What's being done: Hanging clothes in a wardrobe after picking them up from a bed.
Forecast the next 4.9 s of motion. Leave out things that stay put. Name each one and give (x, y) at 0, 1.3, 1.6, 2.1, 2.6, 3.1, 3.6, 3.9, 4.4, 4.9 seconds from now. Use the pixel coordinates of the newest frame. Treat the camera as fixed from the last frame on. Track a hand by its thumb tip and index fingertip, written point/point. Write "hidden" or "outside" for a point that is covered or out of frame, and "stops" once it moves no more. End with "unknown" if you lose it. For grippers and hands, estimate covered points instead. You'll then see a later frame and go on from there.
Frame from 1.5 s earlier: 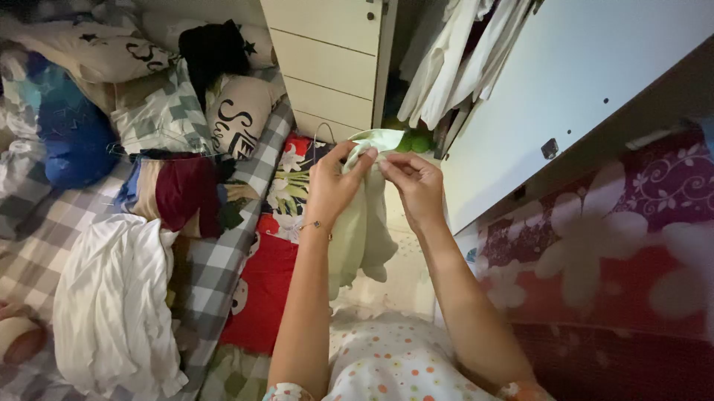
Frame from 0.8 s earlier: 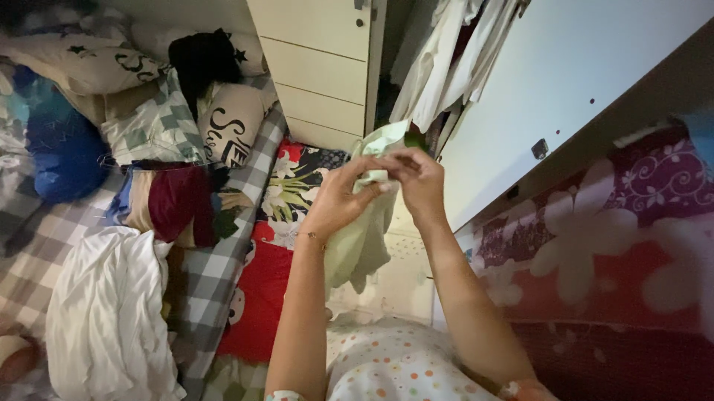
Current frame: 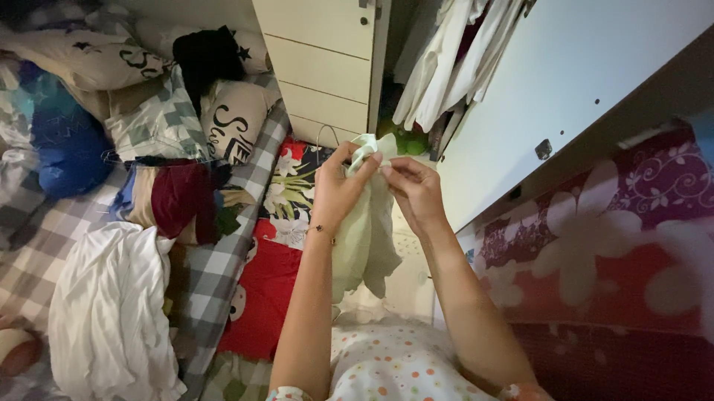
pale green blouse: (364, 223) (357, 214) (353, 215) (359, 239) (360, 231) (358, 221) (362, 229) (362, 226) (360, 218) (361, 219)
green wire hanger: (331, 138) (313, 136) hidden hidden hidden hidden hidden hidden hidden hidden
left hand: (377, 155)/(364, 159) (356, 148)/(355, 147) (340, 146)/(332, 142) (371, 194)/(356, 182) (356, 182)/(354, 158) (357, 177)/(351, 159) (367, 171)/(350, 154) (368, 167)/(352, 147) (362, 176)/(351, 151) (361, 165)/(348, 150)
right hand: (388, 169)/(386, 166) (370, 191)/(367, 171) (372, 181)/(372, 174) (381, 170)/(383, 164) (379, 182)/(376, 176) stops

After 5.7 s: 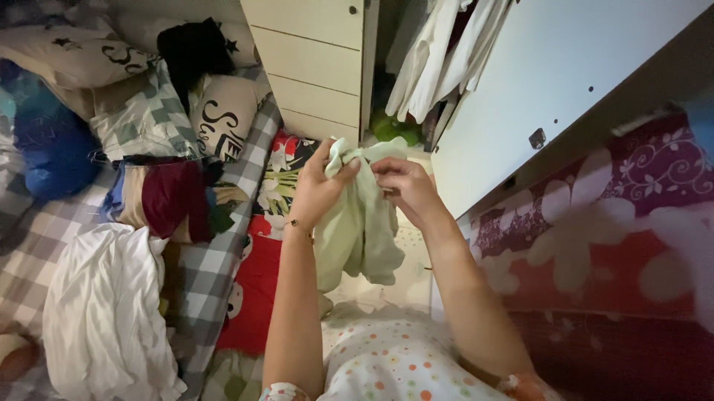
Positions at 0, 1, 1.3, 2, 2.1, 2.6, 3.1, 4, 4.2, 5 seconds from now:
pale green blouse: (359, 218) (359, 218) (363, 213) (364, 218) (364, 218) (367, 221) (362, 223) (324, 215) (328, 195) (419, 141)
green wire hanger: hidden hidden hidden hidden hidden hidden hidden (355, 96) (349, 83) (464, 10)
left hand: (358, 162)/(345, 152) (357, 161)/(343, 148) (368, 155)/(349, 148) (375, 149)/(356, 137) (372, 151)/(354, 139) (376, 158)/(358, 151) (374, 169)/(361, 152) (387, 142)/(391, 120) (356, 123)/(375, 109) (184, 72)/(189, 73)
right hand: (379, 178)/(371, 172) (375, 174)/(369, 165) (377, 174)/(370, 168) (385, 167)/(368, 159) (387, 161)/(372, 162) (381, 173)/(377, 174) (384, 173)/(382, 164) (371, 144)/(366, 112) (368, 122)/(366, 112) (480, 23)/(486, 18)

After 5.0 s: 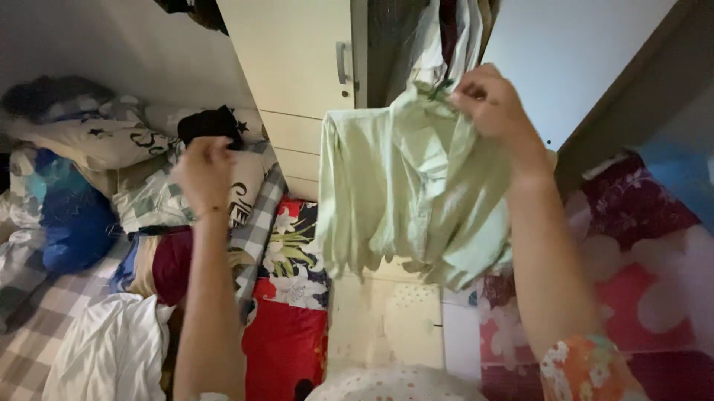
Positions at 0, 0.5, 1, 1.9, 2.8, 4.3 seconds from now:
pale green blouse: (413, 189) (398, 198) (393, 216) (382, 223) (370, 226) (455, 206)
green wire hanger: (440, 89) (391, 121) (377, 125) (389, 137) (401, 154) (489, 121)
left hand: (219, 141)/(223, 141) (372, 154)/(350, 128) (376, 151)/(346, 144) (375, 169)/(364, 144) (369, 167)/(382, 156) (422, 138)/(429, 131)
right hand: (453, 97)/(457, 94) (401, 131)/(408, 132) (392, 136)/(396, 133) (402, 140)/(406, 138) (448, 153)/(439, 153) (496, 104)/(497, 113)

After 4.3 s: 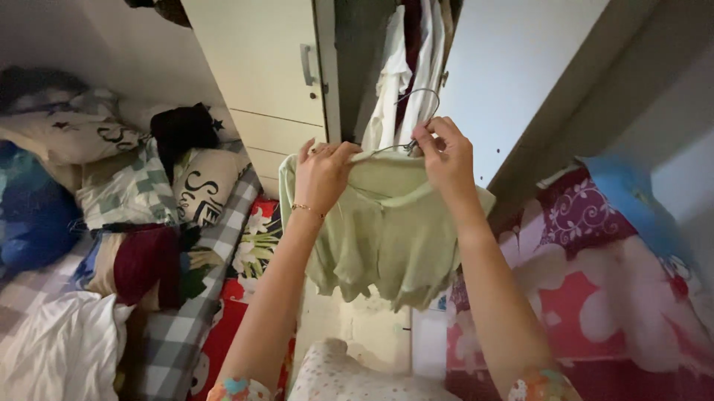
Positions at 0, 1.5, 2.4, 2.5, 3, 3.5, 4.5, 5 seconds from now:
pale green blouse: (385, 228) (368, 72) (372, 39) (375, 36) (369, 37) stops
green wire hanger: (411, 145) outside hidden hidden hidden hidden hidden hidden
left hand: (348, 159)/(355, 152) (373, 2)/(364, 7) outside outside outside/(360, 4) (254, 27)/(261, 29) (7, 299)/(27, 284) (25, 322)/(43, 311)
right hand: (415, 128)/(419, 137) (380, 28)/(379, 27) outside (389, 9)/(386, 6) (389, 6)/(388, 2) (308, 8)/(307, 5) (91, 261)/(85, 263) (91, 277)/(90, 280)

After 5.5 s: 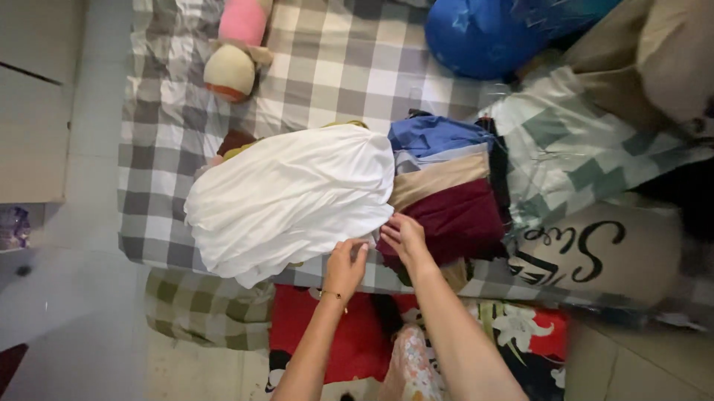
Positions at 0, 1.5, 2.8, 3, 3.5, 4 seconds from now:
left hand: (364, 246)/(363, 242) (332, 245)/(332, 242) unknown
right hand: (397, 218)/(393, 212) (369, 188)/(369, 185) unknown

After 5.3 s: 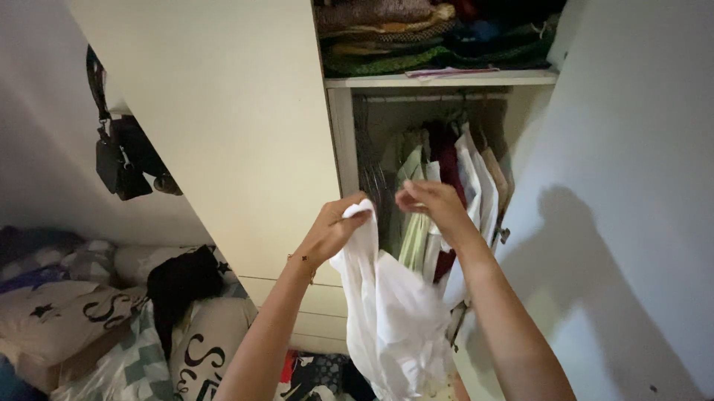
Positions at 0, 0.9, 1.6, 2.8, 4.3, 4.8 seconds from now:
white shirt: (390, 312) (376, 253) (392, 252) outside outside outside
purple hanger: hidden hidden hidden (371, 306) outside outside
left hand: (365, 210)/(367, 211) (383, 179)/(383, 180) (384, 183)/(381, 185) (220, 384)/(218, 389) outside outside
right hand: (409, 184)/(400, 194) (378, 164)/(374, 170) (401, 151)/(399, 153) (371, 329)/(372, 319) outside outside

